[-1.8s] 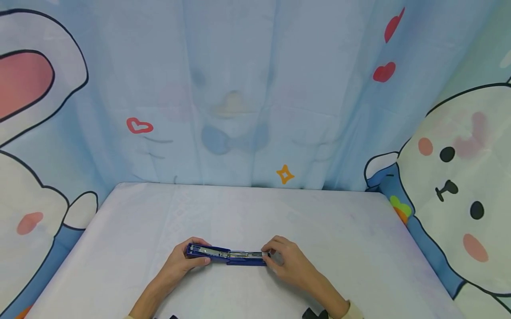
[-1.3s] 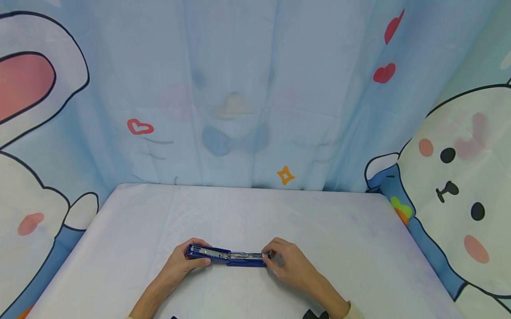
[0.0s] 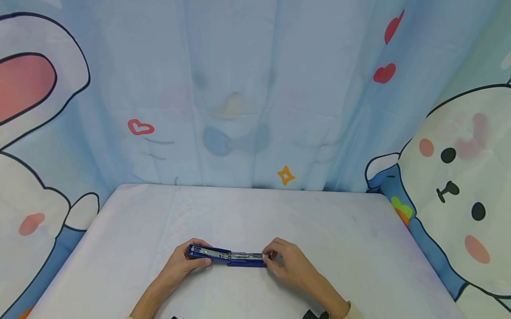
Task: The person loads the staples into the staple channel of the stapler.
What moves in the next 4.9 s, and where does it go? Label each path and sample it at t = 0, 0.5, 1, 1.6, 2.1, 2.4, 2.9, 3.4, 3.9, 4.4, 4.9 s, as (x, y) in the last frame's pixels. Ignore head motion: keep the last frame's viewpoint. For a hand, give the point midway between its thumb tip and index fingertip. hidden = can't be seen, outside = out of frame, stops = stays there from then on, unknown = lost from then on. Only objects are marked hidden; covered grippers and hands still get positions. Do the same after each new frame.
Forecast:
blue stapler: (229, 258) (229, 258) (230, 257) (230, 258) (231, 257) (232, 256) (235, 255) (237, 255) (242, 255) (245, 254) (247, 254)
left hand: (226, 250) (227, 250) (226, 249) (227, 249) (231, 246) (234, 245) (237, 245) (240, 245) (243, 245) (248, 245) (252, 246)

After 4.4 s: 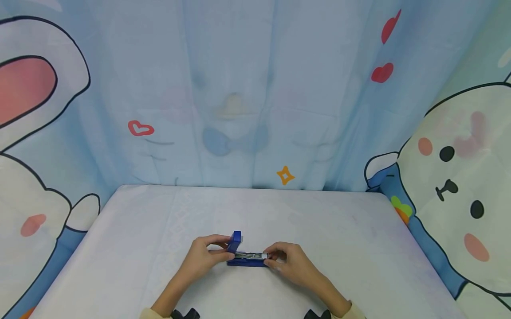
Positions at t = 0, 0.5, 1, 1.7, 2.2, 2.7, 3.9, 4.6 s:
left hand: (248, 244) (252, 245) (255, 246) (258, 246) (260, 247) (261, 248) (264, 250) (266, 249)

